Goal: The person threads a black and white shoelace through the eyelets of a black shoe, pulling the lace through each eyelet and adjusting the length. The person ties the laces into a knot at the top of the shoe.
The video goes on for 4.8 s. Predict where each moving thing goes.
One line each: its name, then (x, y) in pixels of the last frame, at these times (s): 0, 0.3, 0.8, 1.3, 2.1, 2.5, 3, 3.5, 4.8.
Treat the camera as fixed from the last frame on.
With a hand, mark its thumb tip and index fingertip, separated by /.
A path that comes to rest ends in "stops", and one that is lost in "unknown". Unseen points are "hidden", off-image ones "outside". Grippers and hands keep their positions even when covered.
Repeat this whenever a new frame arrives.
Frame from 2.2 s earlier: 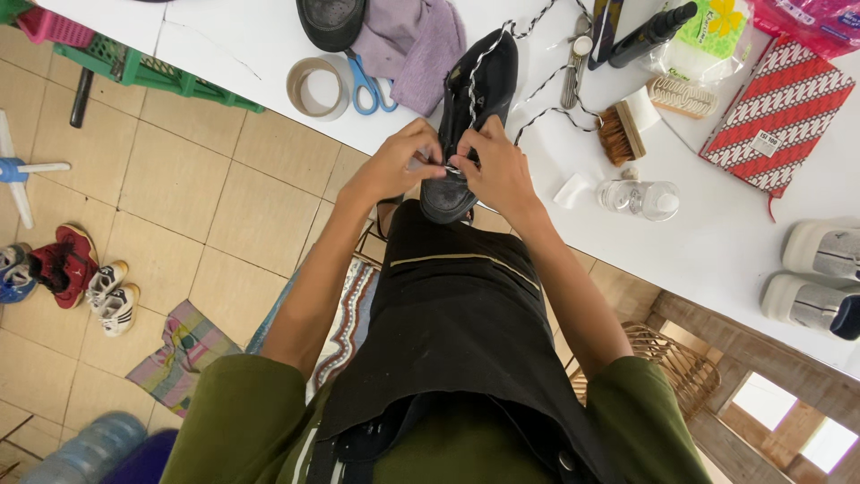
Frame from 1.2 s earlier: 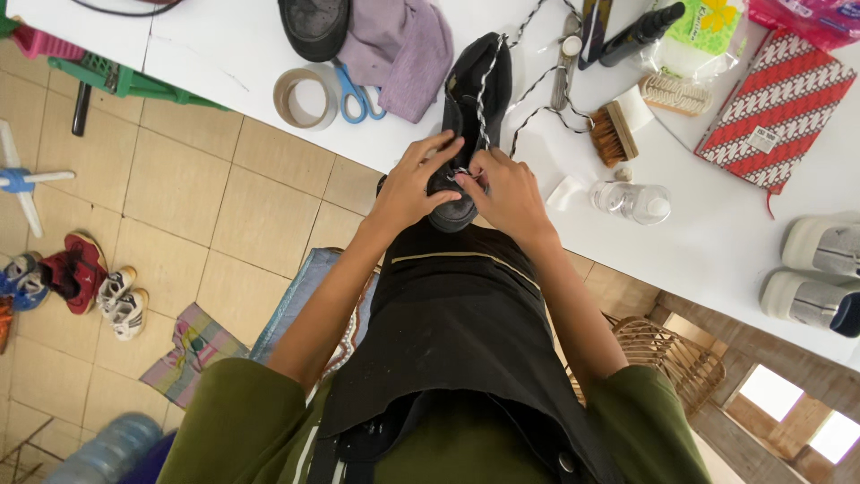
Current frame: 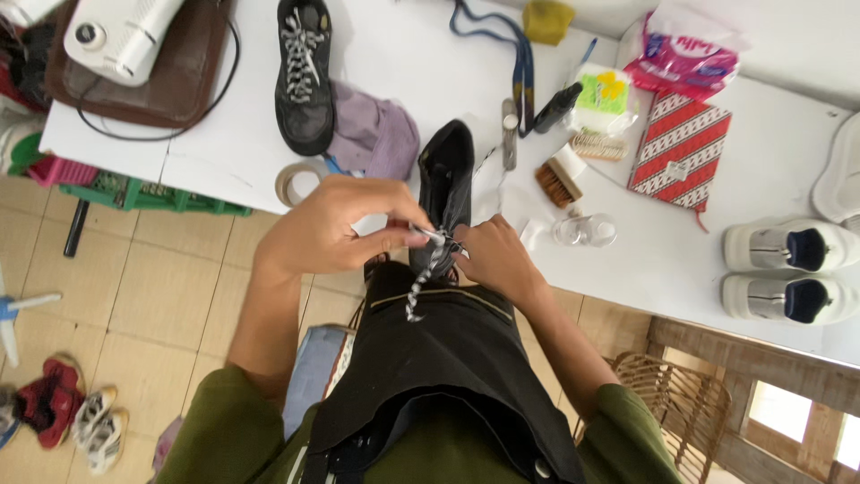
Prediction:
black shoe: (443, 195) (443, 220) (443, 220) (443, 220) (443, 220) (443, 220) (443, 220) (441, 200) (437, 202)
black and white shoelace: (437, 247) (434, 236) (445, 221) (530, 246) (522, 250) (524, 247) (438, 231) (436, 226) (442, 232)
left hand: (425, 247)/(422, 245) (427, 147)/(444, 162) outside unknown
right hand: (455, 261)/(461, 250) (501, 223)/(495, 214) (606, 98)/(605, 120) unknown

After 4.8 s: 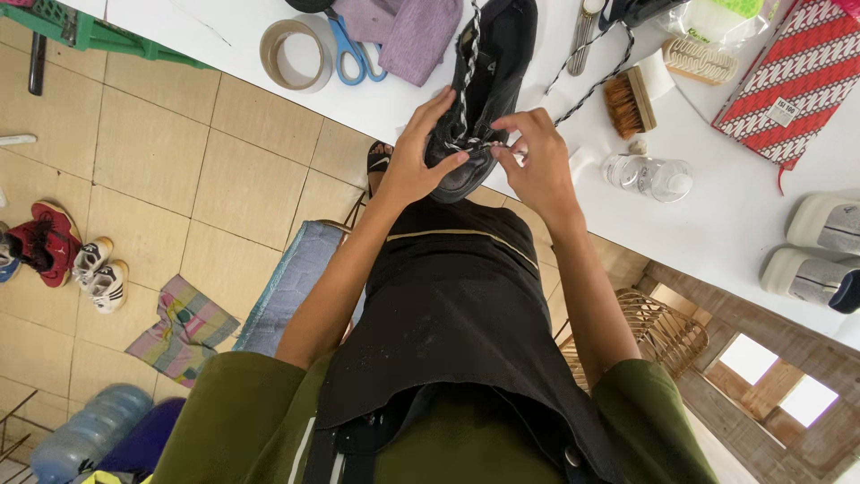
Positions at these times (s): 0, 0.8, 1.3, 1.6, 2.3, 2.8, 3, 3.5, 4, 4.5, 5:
black shoe: (480, 101) (486, 87) (502, 78) (502, 83) (501, 88) (494, 97) (496, 94) (501, 93) (505, 83) (502, 92) (506, 96)
black and white shoelace: (478, 144) (466, 130) (476, 127) (468, 133) (470, 128) (470, 135) (469, 135) (473, 142) (480, 139) (474, 135) (465, 144)
left hand: (471, 150)/(458, 92) (471, 155)/(450, 145) (468, 152)/(454, 148) (463, 149)/(457, 148) (475, 150)/(462, 153) (453, 149)/(449, 142) (453, 146)/(446, 134) (462, 163)/(468, 128) (453, 159)/(468, 121) (459, 153)/(462, 129) (469, 181)/(471, 181)
right hand: (497, 148)/(494, 127) (475, 132)/(478, 125) (487, 136)/(486, 128) (479, 134)/(476, 135) (487, 134)/(471, 119) (461, 140)/(472, 127) (464, 135)/(475, 131) (474, 143)/(494, 155) (488, 141)/(508, 159) (476, 127)/(476, 110) (488, 145)/(503, 148)

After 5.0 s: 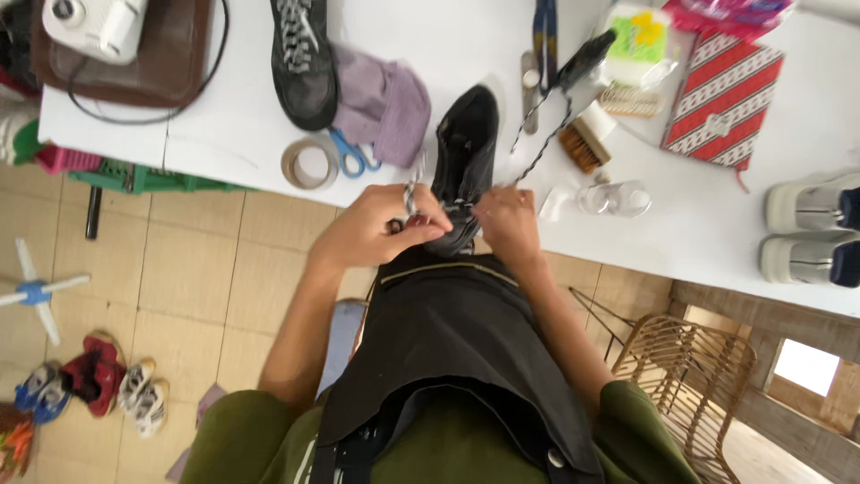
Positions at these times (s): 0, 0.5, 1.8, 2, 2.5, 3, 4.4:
black shoe: (461, 168) (468, 210) (468, 210) (468, 210) (468, 210) (468, 210) (459, 178)
black and white shoelace: (443, 208) (446, 158) (607, 155) (626, 174) hidden hidden (520, 112)
left hand: (445, 230)/(447, 230) (487, 118)/(491, 117) unknown
right hand: (469, 208)/(482, 208) (499, 209)/(498, 192) unknown

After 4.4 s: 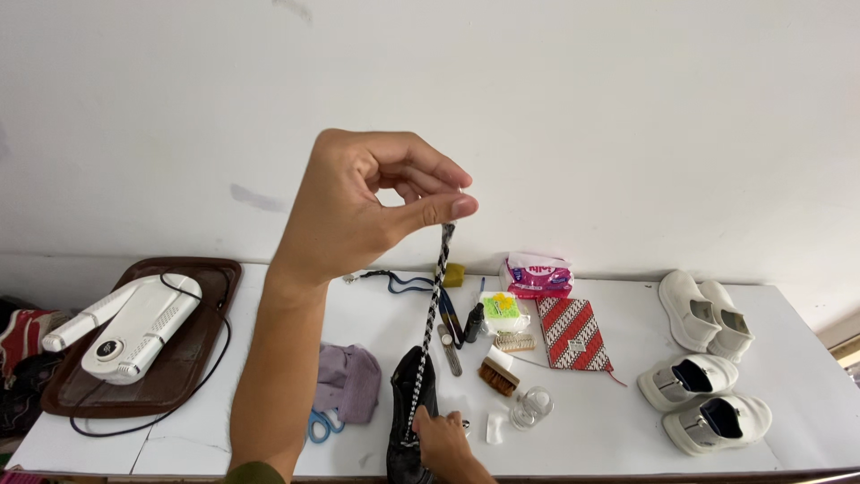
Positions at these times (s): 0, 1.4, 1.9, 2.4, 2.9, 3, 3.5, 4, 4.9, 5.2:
black and white shoelace: (429, 333) (428, 334) (426, 335) (432, 340) (431, 346) (431, 346) (440, 393) (419, 429) (407, 440) (405, 439)
left hand: (476, 206)/(464, 186) (484, 200)/(468, 186) (481, 207)/(468, 190) (488, 213)/(476, 193) (487, 193)/(472, 173) (488, 190)/(472, 171) (459, 333)/(468, 302) (410, 455)/(402, 438) (411, 453)/(400, 444) (397, 443)/(394, 446)
right hand: (434, 440)/(418, 431) (479, 232)/(503, 189) (494, 214)/(500, 203) (524, 182)/(519, 195) (512, 175)/(510, 194) (510, 173)/(508, 193) (461, 336)/(472, 337) (412, 452)/(411, 440) (409, 437)/(405, 429) (407, 442)/(409, 439)

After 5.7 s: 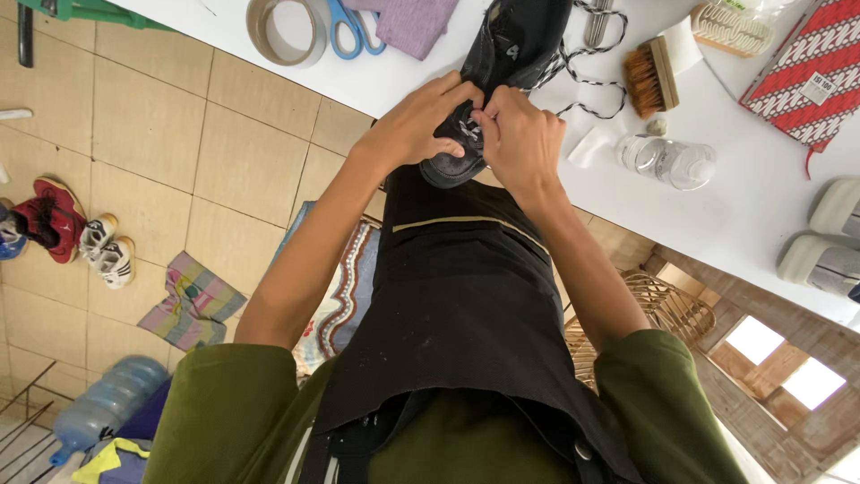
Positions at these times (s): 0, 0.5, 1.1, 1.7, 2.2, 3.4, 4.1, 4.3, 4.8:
black shoe: (497, 70) (502, 76) (495, 78) (526, 226) stops
black and white shoelace: (470, 128) (480, 130) (458, 136) (525, 295) hidden hidden hidden hidden (517, 92)
left hand: (463, 160)/(475, 110) (467, 142)/(459, 134) (439, 202)/(451, 222) unknown
right hand: (482, 108)/(496, 123) (441, 203)/(460, 194) (481, 133)/(497, 138) (627, 291)/(614, 263) unknown

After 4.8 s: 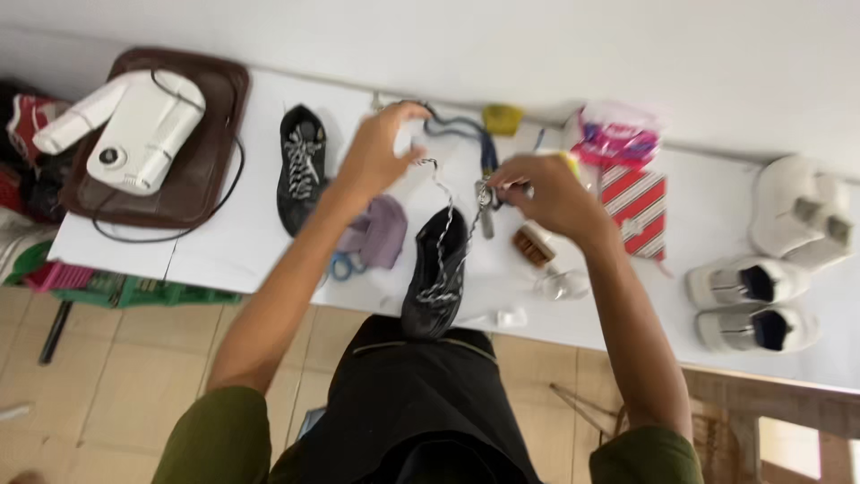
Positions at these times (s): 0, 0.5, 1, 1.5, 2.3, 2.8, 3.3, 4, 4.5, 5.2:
black shoe: (435, 273) (445, 246) (443, 241) (443, 244) (438, 237) (444, 239) (446, 232) (448, 239) (448, 256) (448, 256)
black and white shoelace: (443, 242) (439, 276) (436, 270) (439, 271) (429, 270) (435, 275) (437, 259) (434, 289) (450, 229) (493, 235)
left hand: (426, 152)/(428, 115) (443, 298)/(425, 278) (439, 288)/(423, 270) (436, 287)/(424, 269) (423, 273)/(418, 272) (433, 289)/(433, 265) (437, 285)/(426, 278) (436, 295)/(419, 294) (496, 179)/(471, 181) (668, 9)/outside
right hand: (500, 194)/(490, 182) (443, 294)/(448, 292) (435, 281)/(433, 276) (432, 285)/(438, 288) (433, 271)/(430, 264) (433, 270)/(447, 272) (431, 269)/(435, 260) (443, 275)/(450, 277) (492, 259)/(491, 249) (679, 89)/(674, 96)

